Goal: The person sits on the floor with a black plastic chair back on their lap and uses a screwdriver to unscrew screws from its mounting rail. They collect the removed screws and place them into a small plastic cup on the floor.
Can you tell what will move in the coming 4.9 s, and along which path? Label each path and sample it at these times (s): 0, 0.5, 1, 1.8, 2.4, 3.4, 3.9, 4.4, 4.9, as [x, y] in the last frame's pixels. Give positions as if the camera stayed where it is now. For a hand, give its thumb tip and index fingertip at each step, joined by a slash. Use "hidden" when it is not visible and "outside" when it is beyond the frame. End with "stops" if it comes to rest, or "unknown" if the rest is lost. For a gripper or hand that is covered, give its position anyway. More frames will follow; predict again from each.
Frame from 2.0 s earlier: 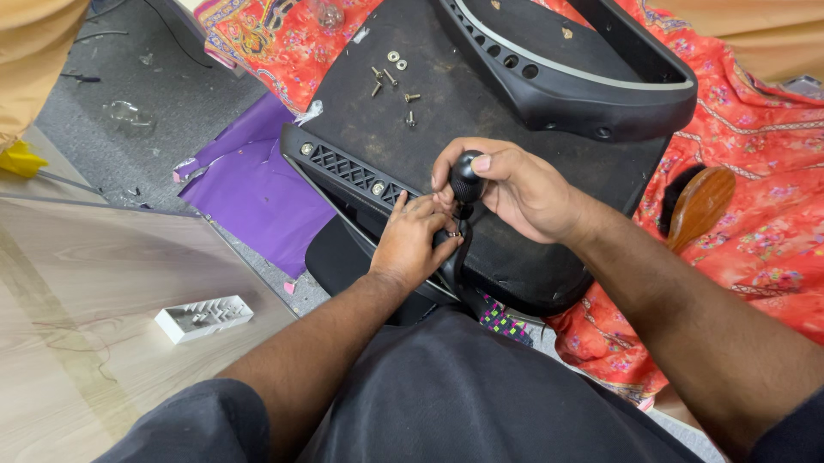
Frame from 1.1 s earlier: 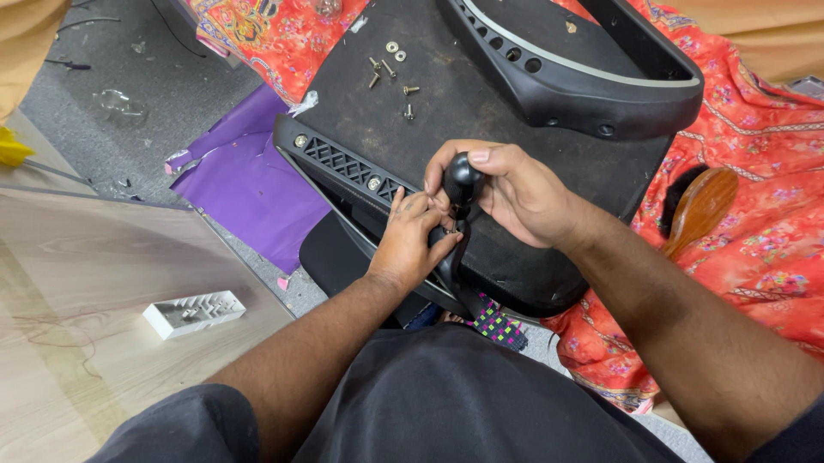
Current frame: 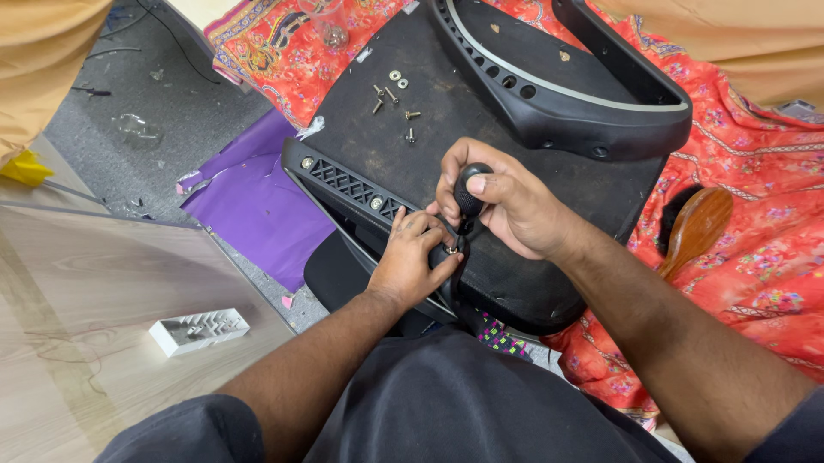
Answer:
black round-handled screwdriver: [471, 192] [451, 208] [460, 193] [467, 195] [450, 202] [438, 213] [446, 203] [458, 202] [452, 206]
right hand: [469, 178]/[446, 182] [453, 194]/[432, 199] [470, 165]/[438, 184] [476, 183]/[455, 185] [456, 193]/[433, 193] [436, 206]/[417, 206] [458, 192]/[428, 194] [459, 199]/[439, 194] [455, 191]/[433, 197]

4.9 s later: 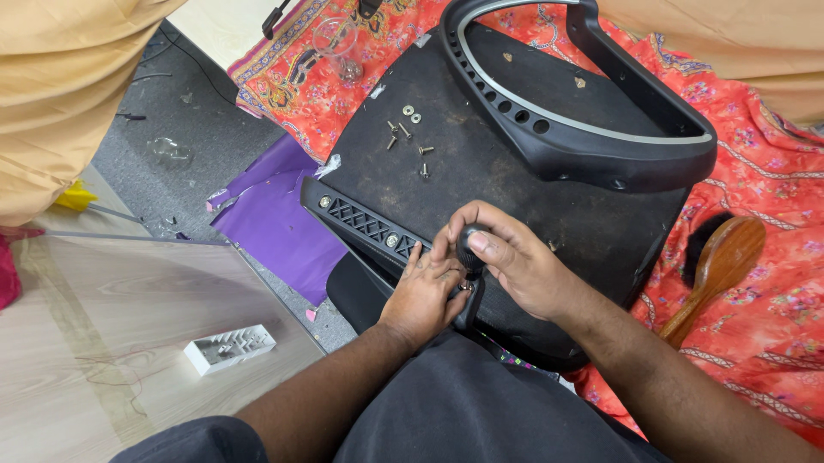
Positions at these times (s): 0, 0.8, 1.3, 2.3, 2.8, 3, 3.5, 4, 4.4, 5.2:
left hand: [466, 298]/[463, 280] [471, 294]/[465, 267] [470, 294]/[467, 262] [468, 291]/[465, 266] [467, 294]/[462, 280] [468, 292]/[466, 279] [469, 292]/[466, 276] [468, 292]/[467, 274] [467, 291]/[466, 277] [468, 289]/[465, 260]
right hand: [473, 236]/[451, 238] [481, 233]/[442, 244] [477, 236]/[441, 243] [475, 228]/[443, 236] [472, 235]/[440, 236] [479, 226]/[447, 235] [479, 224]/[446, 238] [462, 245]/[447, 238] [474, 229]/[448, 235] [463, 237]/[434, 238]

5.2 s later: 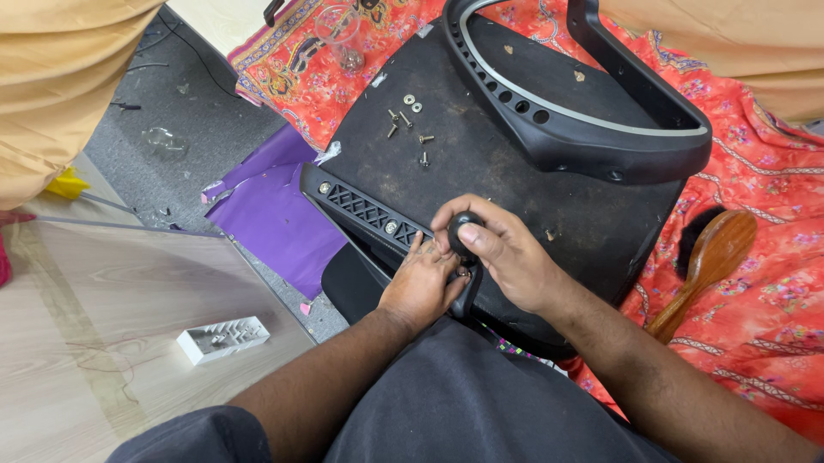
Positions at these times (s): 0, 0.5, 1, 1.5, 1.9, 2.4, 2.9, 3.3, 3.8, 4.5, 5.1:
right hand: [464, 227]/[434, 229] [473, 218]/[443, 219] [452, 241]/[429, 240] [475, 212]/[441, 226] [484, 214]/[440, 218] [479, 214]/[436, 229] [479, 218]/[435, 226] [476, 215]/[437, 221] [478, 217]/[435, 225] [464, 232]/[447, 229] [463, 226]/[440, 229]

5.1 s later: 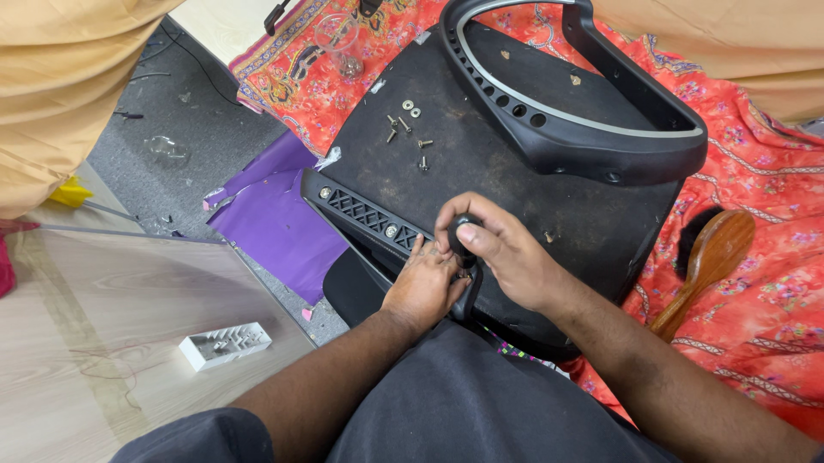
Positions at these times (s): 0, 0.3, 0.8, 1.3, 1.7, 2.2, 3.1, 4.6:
left hand: [466, 285]/[462, 269] [467, 284]/[465, 257] [465, 284]/[461, 262] [469, 286]/[467, 254] [466, 283]/[464, 245] [465, 284]/[465, 258] [467, 284]/[465, 265] [468, 282]/[467, 258]
right hand: [461, 228]/[439, 232] [459, 238]/[439, 236] [467, 226]/[453, 222] [460, 228]/[447, 223] [472, 229]/[455, 224] [469, 227]/[449, 230] [464, 224]/[435, 237] [466, 224]/[434, 234]

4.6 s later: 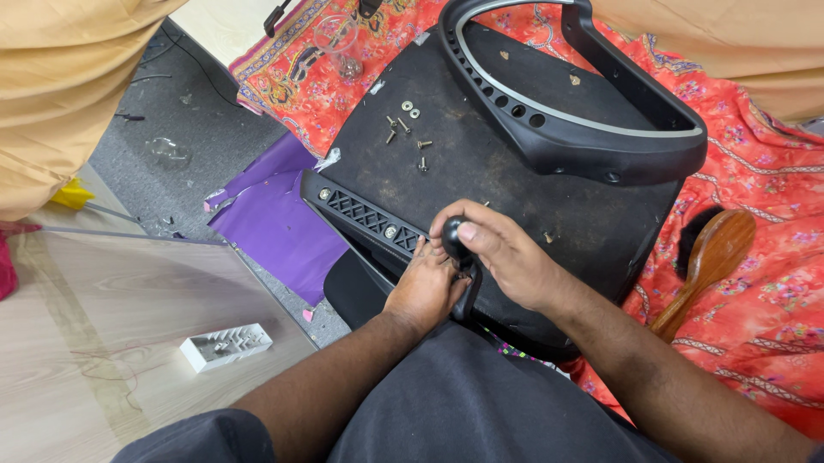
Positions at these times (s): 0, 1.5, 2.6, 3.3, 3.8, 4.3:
left hand: [468, 283]/[468, 259] [469, 282]/[466, 256] [465, 283]/[460, 261] [467, 283]/[454, 272] [467, 284]/[459, 274] [468, 282]/[463, 254]
right hand: [464, 225]/[433, 235] [467, 223]/[431, 236] [467, 227]/[425, 235] [452, 232]/[426, 246] [463, 235]/[428, 250] [446, 242]/[438, 240]

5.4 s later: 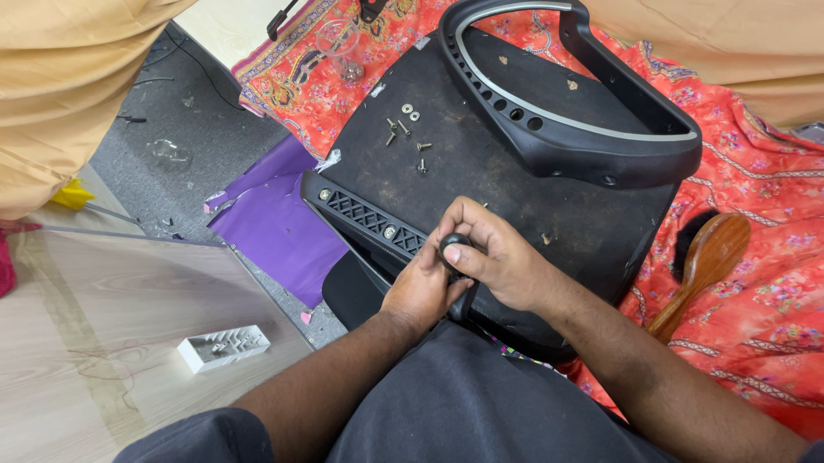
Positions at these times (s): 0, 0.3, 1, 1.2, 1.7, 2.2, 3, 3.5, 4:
left hand: [471, 283]/[451, 249] [468, 281]/[462, 256] [465, 280]/[457, 259] [464, 283]/[464, 253] [465, 284]/[455, 276] [468, 279]/[458, 263] stops
right hand: [446, 245]/[440, 244] [459, 230]/[428, 249] [445, 243]/[430, 247] [444, 241]/[440, 239] [453, 235]/[439, 239] [448, 238]/[430, 244] [454, 234]/[438, 242] [438, 246]/[436, 244] [443, 239]/[427, 249]

